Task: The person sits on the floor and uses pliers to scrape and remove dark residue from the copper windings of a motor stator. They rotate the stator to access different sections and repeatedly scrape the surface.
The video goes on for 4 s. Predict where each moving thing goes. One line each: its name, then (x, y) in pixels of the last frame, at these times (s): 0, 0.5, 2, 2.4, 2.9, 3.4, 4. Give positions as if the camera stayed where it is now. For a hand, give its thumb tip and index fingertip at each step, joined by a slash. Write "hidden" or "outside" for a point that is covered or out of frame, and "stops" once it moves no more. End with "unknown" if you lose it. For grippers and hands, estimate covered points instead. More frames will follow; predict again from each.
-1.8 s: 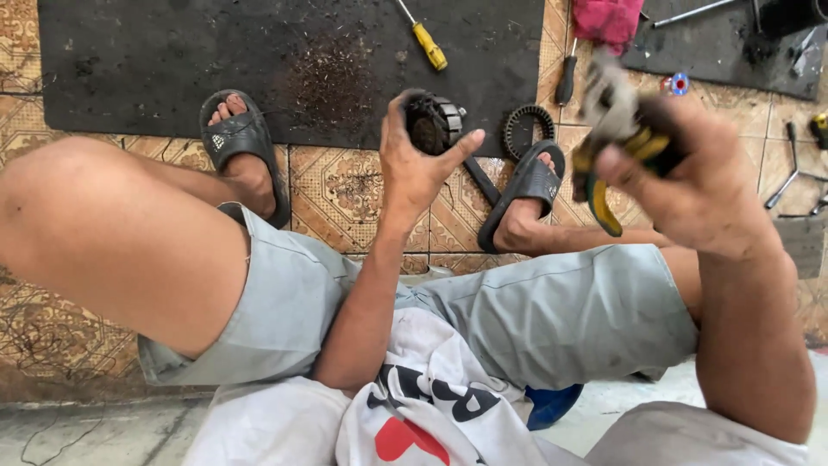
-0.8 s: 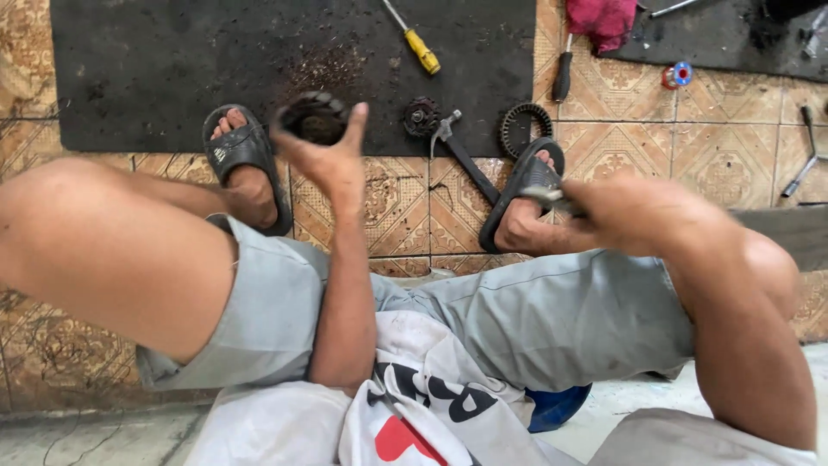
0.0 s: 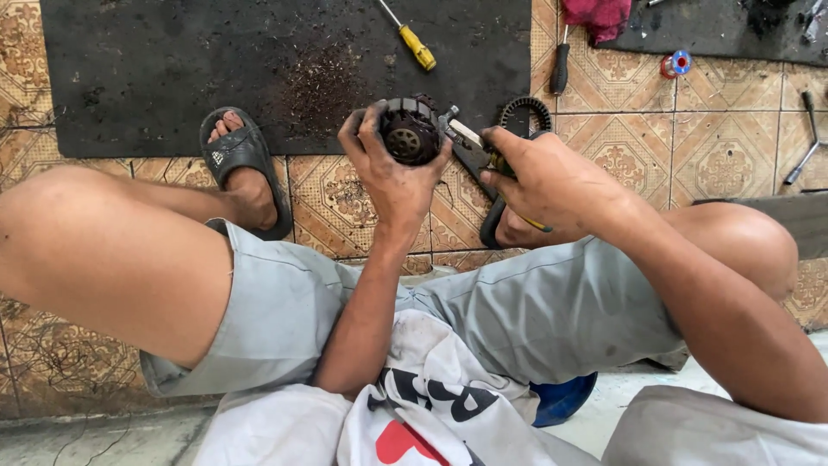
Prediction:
round motor stator with dark windings: (409, 132) (414, 133) (408, 158) (390, 141) (424, 146) (418, 143) (437, 168)
pliers with yellow and green handles: (494, 159) (487, 154) (543, 206) (597, 172) (503, 163) (511, 180) (481, 150)
left hand: (449, 140)/(377, 103) (456, 147)/(386, 100) (408, 119)/(411, 127) (416, 123)/(392, 125) (472, 148)/(432, 127) (465, 154)/(407, 114) (467, 194)/(421, 136)
right hand: (484, 178)/(490, 147) (470, 177)/(482, 147) (532, 224)/(561, 214) (588, 201)/(617, 188) (498, 186)/(485, 141) (516, 204)/(506, 149) (527, 193)/(486, 136)

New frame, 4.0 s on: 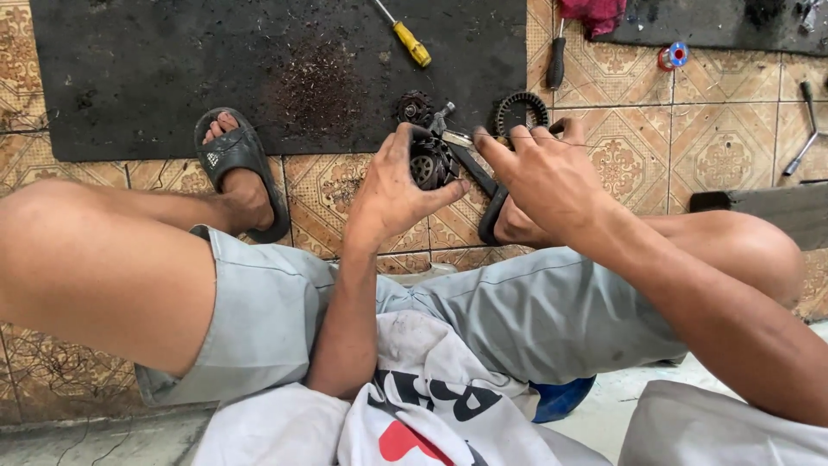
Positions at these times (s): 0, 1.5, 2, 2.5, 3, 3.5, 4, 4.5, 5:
round motor stator with dark windings: (431, 163) (455, 181) (407, 124) (398, 122) (463, 163) (395, 144) (381, 156) (361, 130) (427, 139)
pliers with yellow and green handles: (476, 145) (573, 103) (572, 104) (637, 74) (725, 53) (628, 154) (568, 216) (572, 168) (501, 154)
left hand: (461, 189)/(414, 132) (464, 227)/(458, 144) (447, 145)/(406, 108) (429, 143)/(410, 99) (475, 198)/(462, 132) (432, 161)/(386, 137) (348, 128)/(371, 140) (390, 118)/(349, 111) (469, 157)/(410, 99)
right hand: (523, 187)/(480, 131) (547, 121)/(564, 109) (540, 124)/(553, 104) (610, 64)/(634, 58) (745, 23)/(761, 2) (714, 109)/(703, 93) (558, 237)/(573, 218) (562, 195)/(574, 179) (497, 176)/(503, 155)

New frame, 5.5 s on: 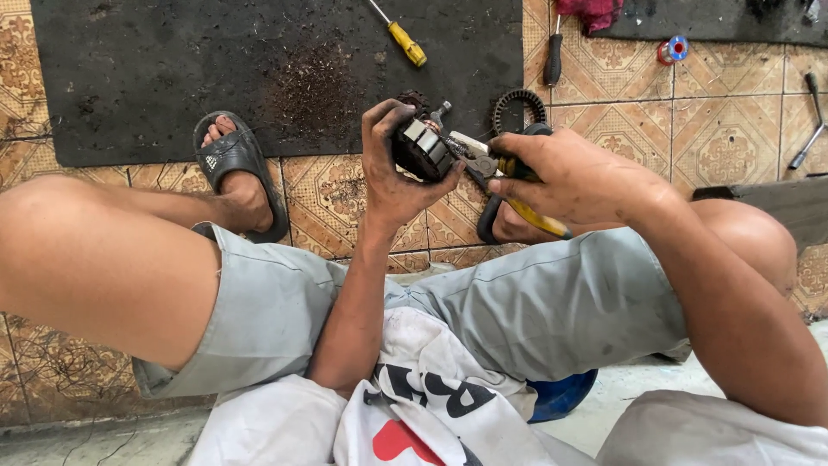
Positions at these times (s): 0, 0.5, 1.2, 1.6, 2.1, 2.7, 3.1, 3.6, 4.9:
round motor stator with dark windings: (423, 149) (441, 164) (406, 133) (377, 131) (391, 131) (340, 127) (346, 117) (390, 125) (407, 129)
pliers with yellow and green handles: (499, 173) (506, 148) (503, 147) (481, 162) (491, 227) (505, 236) (489, 258) (480, 197) (482, 184)
left hand: (463, 164)/(411, 112) (469, 178)/(438, 122) (429, 129)/(405, 117) (419, 124)/(349, 113) (437, 131)/(365, 110) (370, 111)/(331, 122) (397, 110)/(322, 101) (437, 126)/(359, 101) (458, 142)/(388, 91)
right hand: (485, 187)/(504, 175) (492, 172)/(493, 145) (497, 156)/(487, 134) (475, 186)/(469, 155) (487, 243)/(495, 227) (514, 268)/(511, 227) (501, 288)/(483, 255) (469, 230)/(470, 217) (465, 210)/(482, 185)

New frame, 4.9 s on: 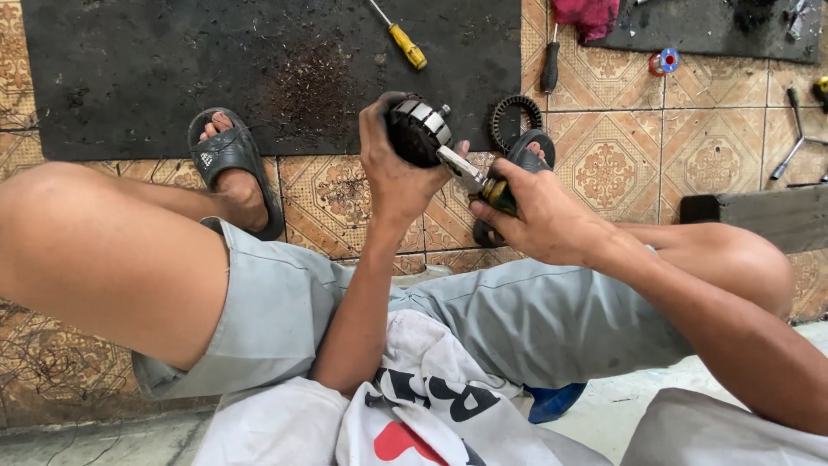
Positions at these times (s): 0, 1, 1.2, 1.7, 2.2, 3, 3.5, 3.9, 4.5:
round motor stator with dark windings: (418, 132) (426, 156) (409, 138) (413, 136) (418, 136) (432, 154) (434, 144) (395, 121) (408, 155)
pliers with yellow and green handles: (489, 189) (494, 207) (501, 205) (507, 198) (509, 194) (515, 187) (506, 208) (494, 262) (528, 228)
left hand: (468, 147)/(399, 94) (443, 176)/(450, 132) (438, 184)/(420, 112) (459, 176)/(398, 99) (463, 165)/(400, 97) (466, 189)/(430, 109) (477, 189)/(414, 96) (443, 142)/(384, 95) (472, 177)/(378, 106)
right hand: (472, 214)/(488, 189) (499, 221)/(505, 208) (508, 219)/(509, 203) (493, 217)/(505, 208) (496, 215)/(505, 207) (502, 205)/(522, 157) (486, 233)/(507, 204) (493, 284)/(497, 242) (510, 256)/(523, 222)

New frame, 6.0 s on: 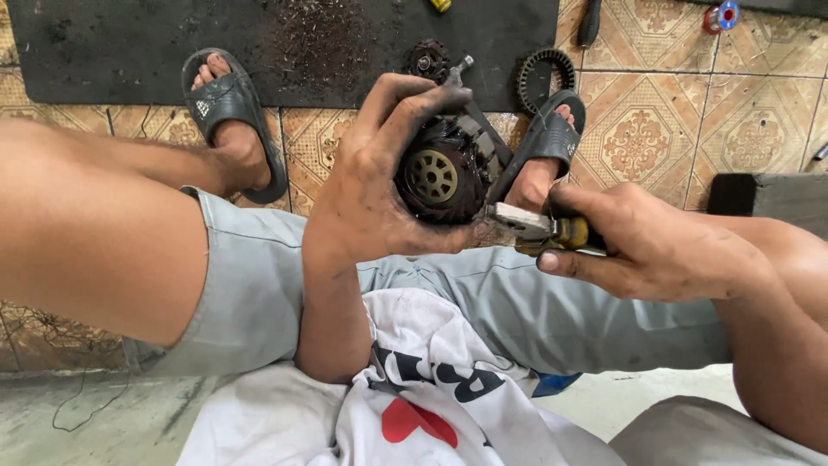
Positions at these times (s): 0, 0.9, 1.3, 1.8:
round motor stator with dark windings: (442, 170) (455, 169) (451, 167) (467, 176)
left hand: (485, 226)/(464, 94) (478, 210)/(478, 103) (482, 208)/(468, 99) (492, 226)/(493, 113)
right hand: (544, 265)/(565, 243) (541, 264)/(549, 246) (526, 256)/(537, 231) (530, 240)/(574, 222)

